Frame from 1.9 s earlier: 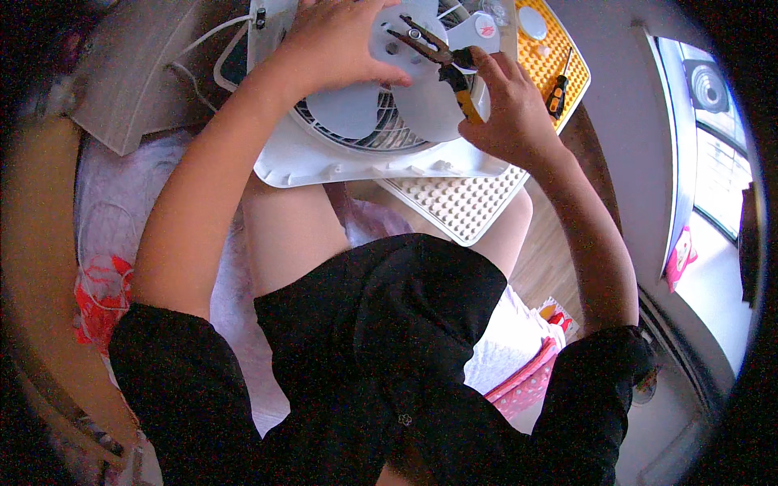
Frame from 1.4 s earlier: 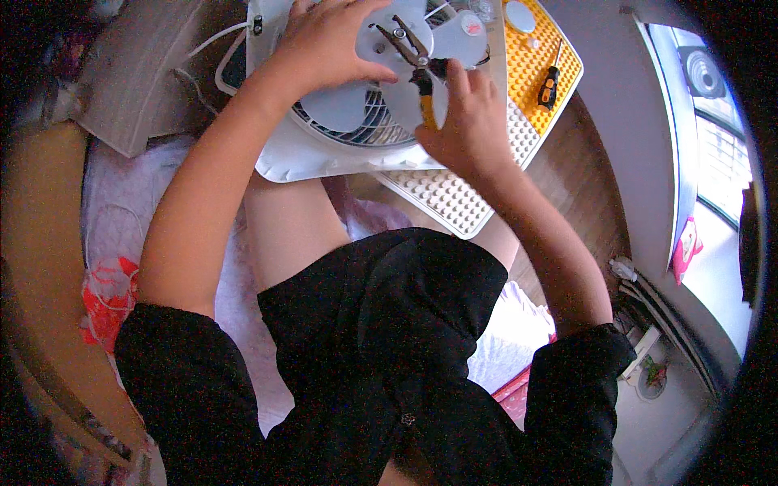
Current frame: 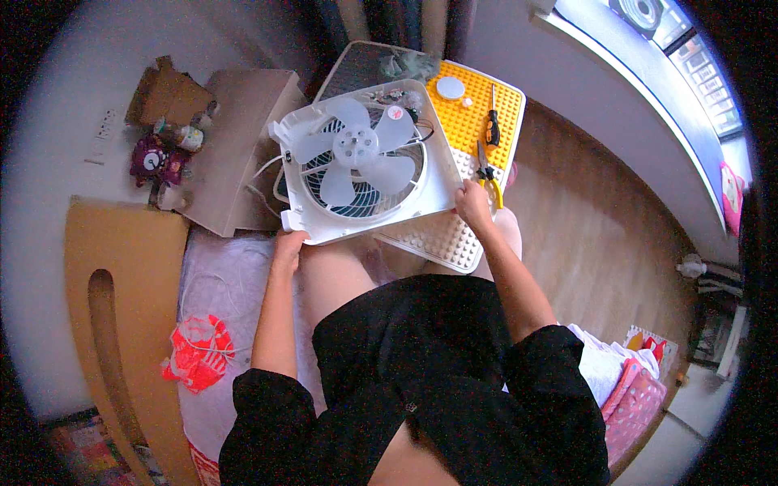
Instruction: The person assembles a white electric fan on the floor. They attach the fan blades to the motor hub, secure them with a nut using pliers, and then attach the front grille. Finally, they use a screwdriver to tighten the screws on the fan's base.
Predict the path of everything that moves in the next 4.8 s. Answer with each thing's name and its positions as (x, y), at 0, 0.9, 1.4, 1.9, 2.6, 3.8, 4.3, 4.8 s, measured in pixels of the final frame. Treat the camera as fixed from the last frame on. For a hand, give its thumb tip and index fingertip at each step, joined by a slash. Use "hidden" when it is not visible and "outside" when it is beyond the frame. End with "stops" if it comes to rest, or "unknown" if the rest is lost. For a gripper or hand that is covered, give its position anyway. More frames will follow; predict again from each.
white electric box fan: (362, 162) (413, 120) (383, 135) (376, 136) (337, 156) (344, 162) (413, 128) (404, 134)
small white plastic nut: (467, 101) (467, 101) (467, 101) (467, 101) (467, 101) (451, 103) (408, 154) (404, 151)
left hand: (308, 234)/(305, 221) (393, 233)/(375, 213) (374, 248)/(368, 220) (356, 176)/(353, 150) (295, 162)/(298, 150) (277, 160)/(275, 156) (377, 79)/(349, 45) (405, 144)/(422, 129)
right hand: (460, 190)/(461, 191) (464, 123)/(477, 112) (373, 212)/(420, 148) (382, 266)/(425, 181) (420, 246)/(414, 216) (447, 107)/(449, 102) (403, 167)/(399, 154) (400, 168)/(398, 159)

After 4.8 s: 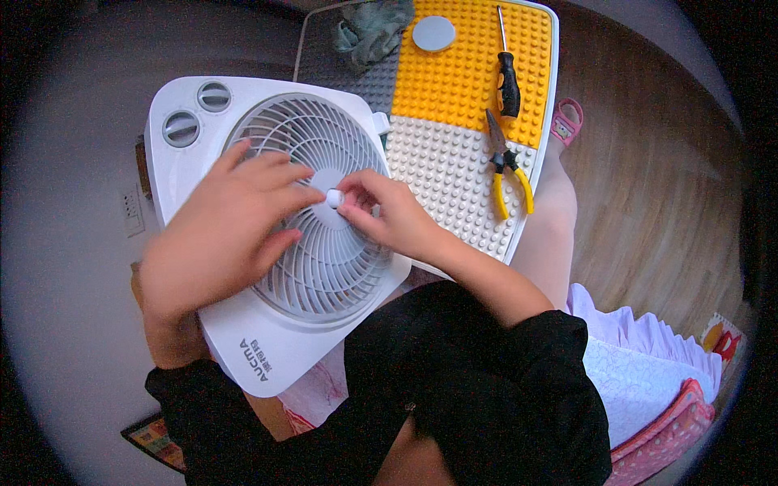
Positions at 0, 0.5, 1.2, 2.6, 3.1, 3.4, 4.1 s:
white electric box fan: (280, 225) (283, 222) (281, 220) (350, 216) (358, 225) (347, 227) (329, 220)
round white grille cap: (434, 34) (434, 34) (431, 33) (359, 192) (357, 194) (351, 201) (345, 197)
left hand: (287, 236)/(313, 194) (306, 273)/(323, 223) (317, 276)/(328, 226) (277, 249)/(286, 239) (287, 253)/(299, 243) (286, 256)/(301, 246) (274, 257)/(294, 246)
right hand: (345, 211)/(344, 196) (341, 208)/(336, 195) (417, 64)/(422, 38) (368, 228)/(346, 160) (361, 230)/(346, 162) (354, 232)/(343, 171) (337, 217)/(344, 164)

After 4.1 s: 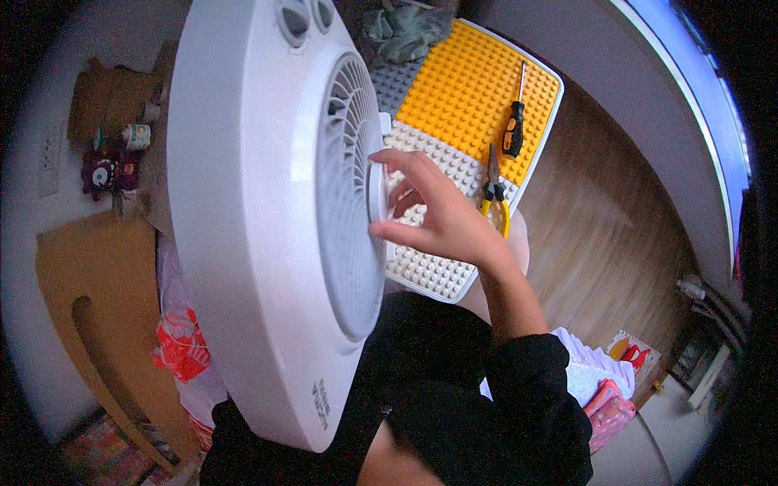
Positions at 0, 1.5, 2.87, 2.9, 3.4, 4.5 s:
white electric box fan: (289, 213) (348, 191) (340, 206) (341, 201) (321, 202) (298, 207)
round white grille cap: (377, 194) (449, 195) (447, 200) (448, 197) (420, 201) (382, 191)
left hand: (219, 247)/(242, 236) (357, 392)/(322, 327) (353, 397)/(309, 344) (353, 398)/(309, 345) (348, 407)/(320, 358) (313, 386)/(316, 356)
right hand: (374, 216)/(377, 157) (381, 229)/(385, 150) (392, 234)/(396, 159) (389, 234)/(392, 158) (380, 239)/(377, 162) (374, 219)/(383, 154)

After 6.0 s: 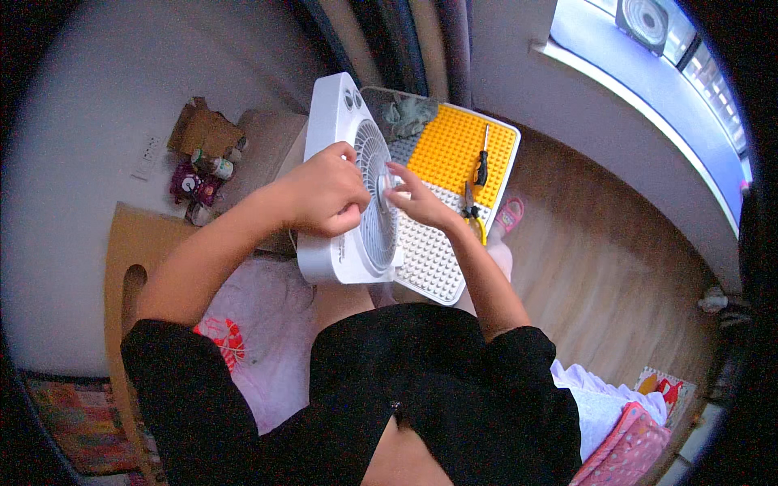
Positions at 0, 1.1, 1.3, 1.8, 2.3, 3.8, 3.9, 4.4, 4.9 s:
white electric box fan: (350, 188) (345, 188) (347, 187) (348, 184) (352, 188) (376, 191) stops
round white grille cap: (385, 188) (398, 194) (402, 190) (394, 191) stops
left hand: (349, 214)/(347, 212) (363, 208)/(358, 205) (367, 210)/(362, 206) (371, 209)/(364, 205) (355, 206)/(354, 204) (351, 211)/(358, 211) stops
right hand: (386, 191)/(388, 168) (393, 179)/(393, 176) (392, 185)/(393, 174) (394, 177)/(401, 172) (385, 193)/(384, 184) (374, 186)/(386, 185) (376, 185)/(390, 185) (382, 193)/(382, 172) (382, 210)/(385, 174)

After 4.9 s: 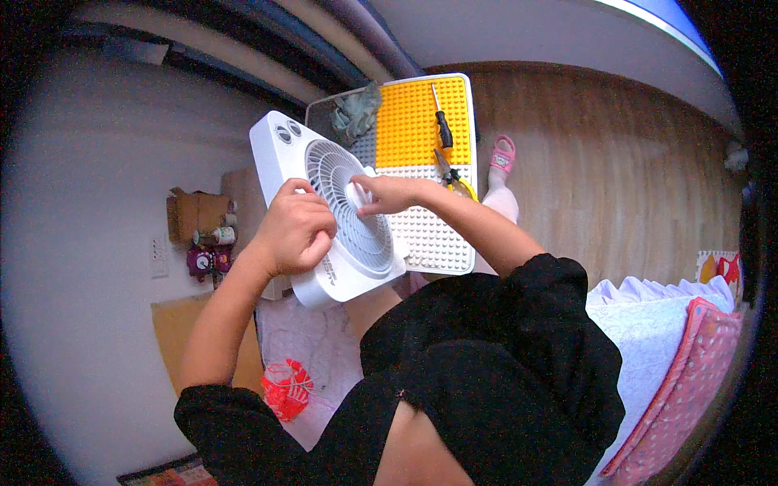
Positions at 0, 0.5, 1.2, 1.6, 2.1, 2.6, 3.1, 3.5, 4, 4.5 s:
left hand: (317, 239)/(328, 232) (322, 236)/(328, 232) (301, 205)/(281, 172) (296, 204)/(295, 183) (302, 204)/(301, 193) (306, 205)/(306, 198) (308, 205)/(309, 199) (307, 208)/(305, 202) (321, 220)/(318, 208) (327, 218)/(325, 203)
right hand: (361, 215)/(351, 181) (345, 181)/(362, 210) (367, 274)/(346, 253) (360, 260)/(350, 231) (372, 269)/(366, 251) (403, 248)/(388, 236) (367, 205)/(373, 207) (337, 191)/(354, 199) (341, 205)/(352, 185) (346, 209)/(350, 187)

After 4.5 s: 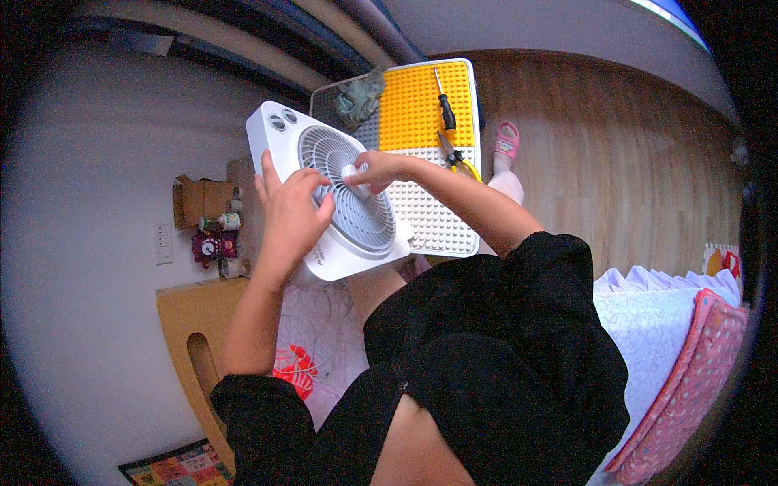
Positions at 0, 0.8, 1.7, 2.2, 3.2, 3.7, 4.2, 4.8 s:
white electric box fan: (327, 191) (325, 193) (326, 194) (320, 191) (361, 168) (373, 180) (306, 190) (305, 176)
left hand: (326, 196)/(323, 182) (325, 196)/(322, 184) (319, 190)/(317, 183) (246, 214)/(233, 202) (352, 252)/(356, 244) (380, 228)/(392, 219) (375, 260)/(377, 250) (329, 236)/(303, 225)
right hand: (347, 191)/(351, 171) (355, 193)/(350, 166) (388, 197)/(384, 203) (385, 210)/(385, 202) (355, 145)/(352, 140) (316, 171)/(305, 152) (282, 143)/(259, 153) (268, 129)/(247, 149)

